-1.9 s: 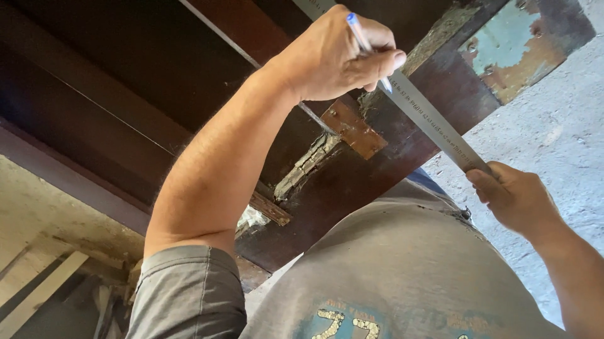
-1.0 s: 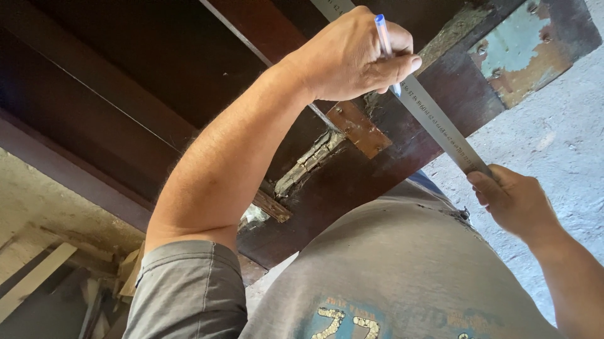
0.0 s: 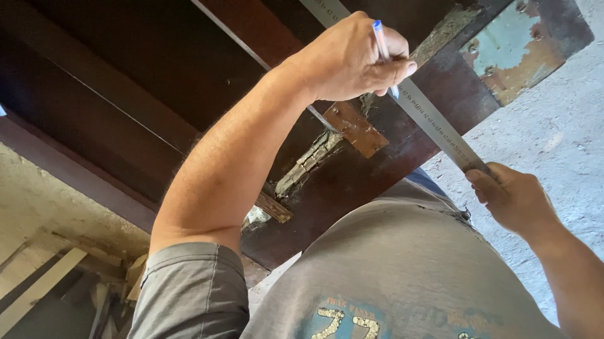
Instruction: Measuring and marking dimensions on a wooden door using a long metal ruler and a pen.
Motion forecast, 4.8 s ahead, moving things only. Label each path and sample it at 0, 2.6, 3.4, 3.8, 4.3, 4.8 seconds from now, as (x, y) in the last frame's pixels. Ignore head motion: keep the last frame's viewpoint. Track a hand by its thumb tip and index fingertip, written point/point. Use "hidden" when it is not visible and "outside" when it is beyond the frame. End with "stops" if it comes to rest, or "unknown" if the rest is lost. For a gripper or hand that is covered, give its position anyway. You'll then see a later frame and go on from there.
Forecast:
long metal ruler: (410, 98) outside outside outside outside outside
ballpoint pen with blue ends: (386, 57) outside outside outside outside outside
left hand: (412, 72)/(394, 87) outside outside outside outside outside
right hand: (468, 170)/(478, 197) (498, 145)/(504, 165) (503, 139)/(508, 164) (504, 139)/(507, 164) (524, 135)/(530, 169) (535, 132)/(546, 170)

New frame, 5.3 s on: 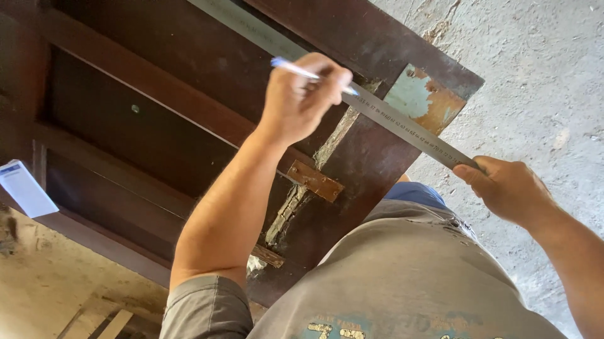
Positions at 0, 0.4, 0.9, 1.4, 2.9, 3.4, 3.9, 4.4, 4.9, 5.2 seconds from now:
long metal ruler: (362, 102) (380, 112) (379, 114) (382, 113) (305, 59) (276, 58) (301, 49) (324, 58) (389, 101) (389, 104)
ballpoint pen with blue ends: (314, 77) (357, 73) (360, 71) (358, 71) (237, 48) (244, 43) (246, 42) (264, 36) (356, 62) (373, 52)
left hand: (342, 74)/(343, 85) (382, 79)/(369, 92) (382, 75)/(369, 88) (380, 76)/(367, 88) (244, 34)/(263, 36) (248, 25)/(267, 20) (248, 23)/(276, 27) (278, 21)/(292, 22) (383, 67)/(384, 75) (398, 56)/(387, 69)
right hand: (456, 164)/(482, 194) (458, 164)/(477, 192) (459, 165)/(477, 191) (458, 165)/(478, 193) (472, 167)/(484, 184) unknown

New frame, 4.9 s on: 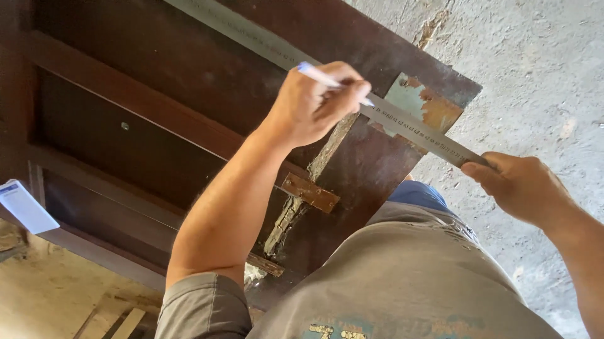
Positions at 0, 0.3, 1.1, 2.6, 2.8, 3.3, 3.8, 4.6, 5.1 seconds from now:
ballpoint pen with blue ends: (335, 84) (352, 73) stops
left hand: (363, 89)/(365, 96) (377, 78)/(369, 89) stops
right hand: (465, 163)/(491, 191) (467, 164)/(486, 192) stops

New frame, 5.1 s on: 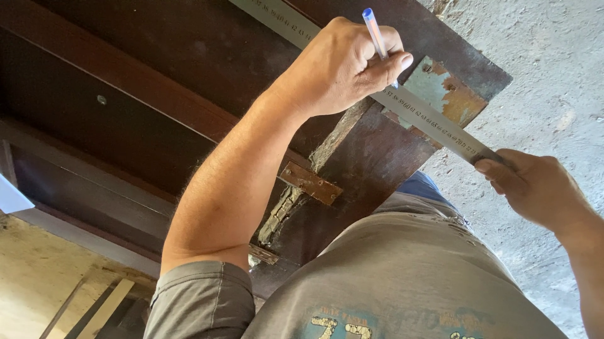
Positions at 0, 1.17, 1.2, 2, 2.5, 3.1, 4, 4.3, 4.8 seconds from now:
long metal ruler: (393, 98) (392, 97) (392, 96) (393, 96) (386, 88) (362, 83) (356, 95) (316, 69) (302, 67)
ballpoint pen with blue ends: (381, 48) (381, 47) (380, 47) (381, 48) (372, 43) (233, 56) (221, 72) (240, 74) (241, 76)
left hand: (408, 58)/(387, 79) (408, 58)/(394, 73) (408, 58)/(394, 73) (408, 58)/(388, 76) (397, 50)/(394, 66) (263, 32)/(272, 57) (253, 51)/(250, 88) (249, 66)/(263, 53) (244, 65)/(271, 53)
right hand: (482, 159)/(496, 190) (482, 160)/(497, 190) (482, 160)/(497, 190) (482, 160)/(496, 190) (484, 162)/(505, 194) (480, 164)/(499, 196) (470, 167)/(493, 202) (486, 179)/(497, 196) (464, 174)/(479, 199)

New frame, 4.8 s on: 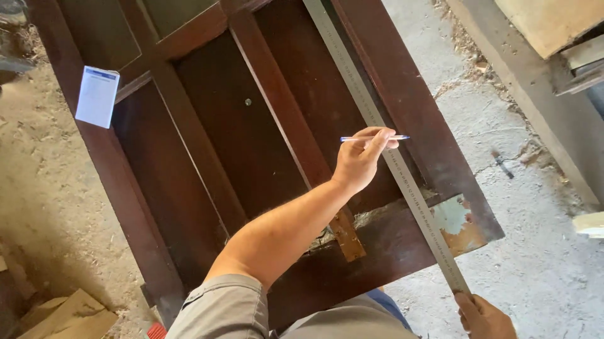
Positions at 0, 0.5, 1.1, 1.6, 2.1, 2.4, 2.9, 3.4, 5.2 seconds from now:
long metal ruler: (393, 157) (389, 154) (387, 150) (383, 140) (398, 160) (411, 169) (412, 173) (411, 182) (418, 176)
ballpoint pen with blue ends: (375, 138) (371, 135) (370, 131) (357, 102) (354, 98) (366, 99) (352, 99) (338, 101) (324, 98)
left hand: (387, 134)/(397, 138) (382, 130)/(392, 133) (381, 127)/(394, 136) (369, 97)/(379, 97) (365, 94)/(369, 86) (368, 95)/(378, 90) (362, 92)/(368, 87) (353, 96)/(357, 94) (357, 100)/(346, 97)
right hand: (456, 289)/(460, 317) (453, 287)/(458, 311) (454, 283)/(459, 314) (456, 286)/(459, 315) (460, 291)/(467, 321) (461, 287)/(472, 322) (463, 287)/(472, 321) (461, 289)/(470, 320) (475, 283)/(482, 316)

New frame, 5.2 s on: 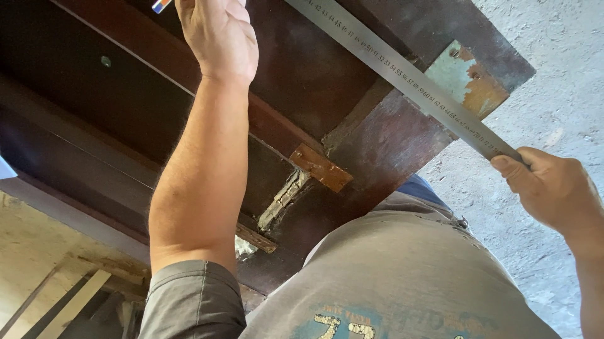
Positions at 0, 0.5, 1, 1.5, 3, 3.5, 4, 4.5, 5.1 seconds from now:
long metal ruler: (374, 51) (372, 51) (373, 51) (374, 53) (376, 51) (379, 54) (371, 62) (373, 79) (325, 159)
ballpoint pen with blue ends: (165, 2) outside outside (165, 5) hidden hidden (177, 68) outside hidden
left hand: outside outside/(220, 17) outside outside (228, 21)/(229, 0) (228, 1)/outside (224, 51)/(223, 26) outside (272, 282)/(292, 267)
right hand: (496, 155)/(511, 188) (494, 158)/(510, 192) (492, 156)/(507, 189) (491, 156)/(506, 189) (494, 154)/(502, 182) (495, 156)/(504, 187) (477, 181)/(486, 207) (482, 201)/(492, 223) (463, 251)/(473, 256)

